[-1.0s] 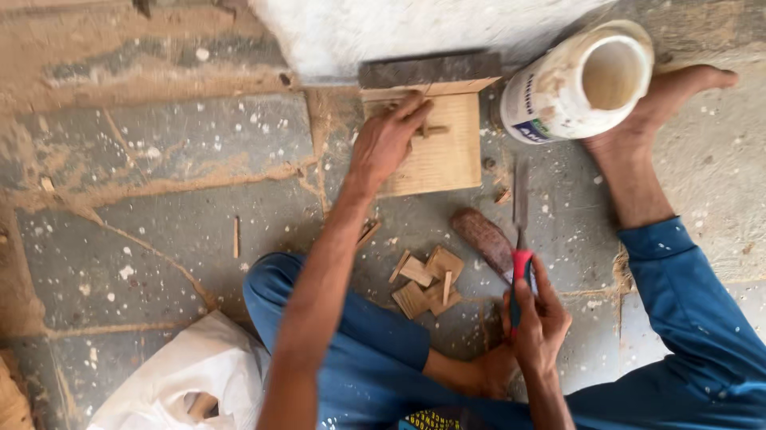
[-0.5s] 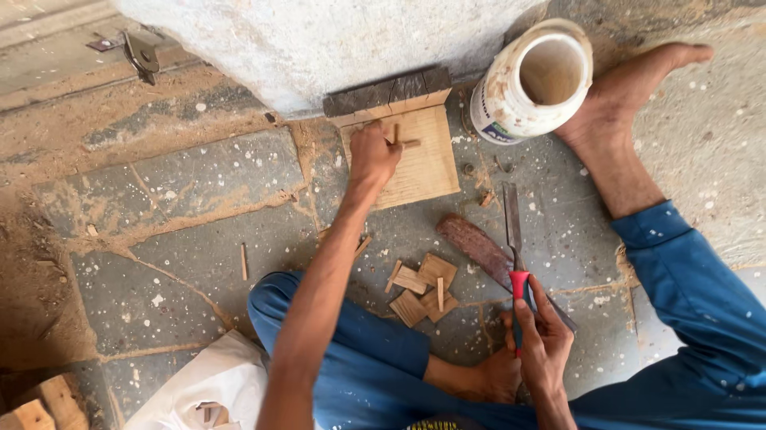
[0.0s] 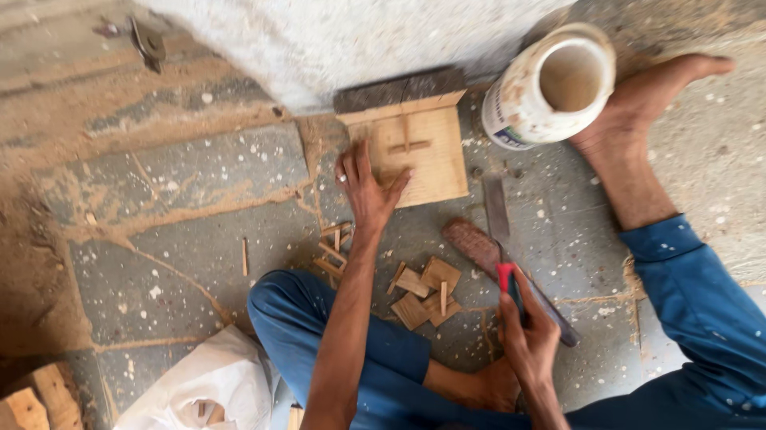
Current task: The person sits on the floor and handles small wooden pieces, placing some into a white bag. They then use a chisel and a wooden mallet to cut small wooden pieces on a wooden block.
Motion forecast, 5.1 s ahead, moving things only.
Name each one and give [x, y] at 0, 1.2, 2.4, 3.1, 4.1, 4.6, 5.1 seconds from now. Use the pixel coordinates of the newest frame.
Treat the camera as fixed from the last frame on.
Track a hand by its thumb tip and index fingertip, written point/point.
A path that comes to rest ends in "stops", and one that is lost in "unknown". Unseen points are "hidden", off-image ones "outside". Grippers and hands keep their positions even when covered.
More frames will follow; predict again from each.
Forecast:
red-handled chisel: [504, 259] [446, 225] [452, 189] [492, 263] [454, 225] [450, 222] [448, 218]
left hand: [410, 169]/[363, 137] [425, 163]/[355, 143] [428, 157]/[348, 138] [424, 152]/[417, 150] [430, 159]/[356, 135] stops
right hand: [504, 298]/[518, 271] [443, 256]/[451, 232] [454, 221]/[465, 196] [496, 297]/[504, 272] [456, 257]/[464, 237] [451, 253]/[458, 231] [448, 249]/[453, 227]

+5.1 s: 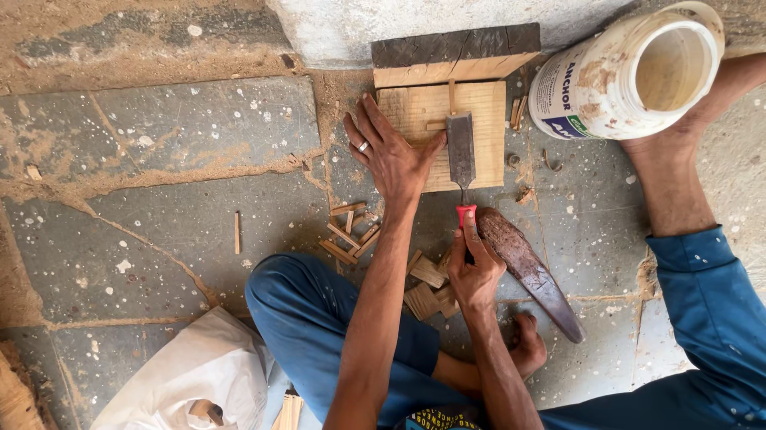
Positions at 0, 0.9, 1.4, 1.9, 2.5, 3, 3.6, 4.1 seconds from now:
red-handled chisel: [464, 201] [544, 242] [557, 291] [545, 290] [486, 272] [558, 305] [573, 293] [571, 292]
small wooden stick: [452, 97] [452, 97] [435, 114] [236, 192] stops
small wooden stick: [343, 235] [343, 235] [343, 235] [343, 235] [343, 235] [383, 241] [430, 248] [420, 133]
left hand: [449, 135]/[367, 102] [435, 101]/[404, 93] [430, 116]/[430, 99] [223, 140]/[203, 120] [289, 316]/[281, 296] [338, 189]/[325, 196] [417, 239]/[419, 227] [424, 139]/[403, 112]
right hand: [460, 233]/[469, 211] [542, 284]/[554, 258] [556, 325]/[565, 300] [548, 326]/[554, 298] [498, 309]/[500, 276] [563, 339]/[567, 308] [580, 331]/[581, 299] [577, 327]/[578, 297]

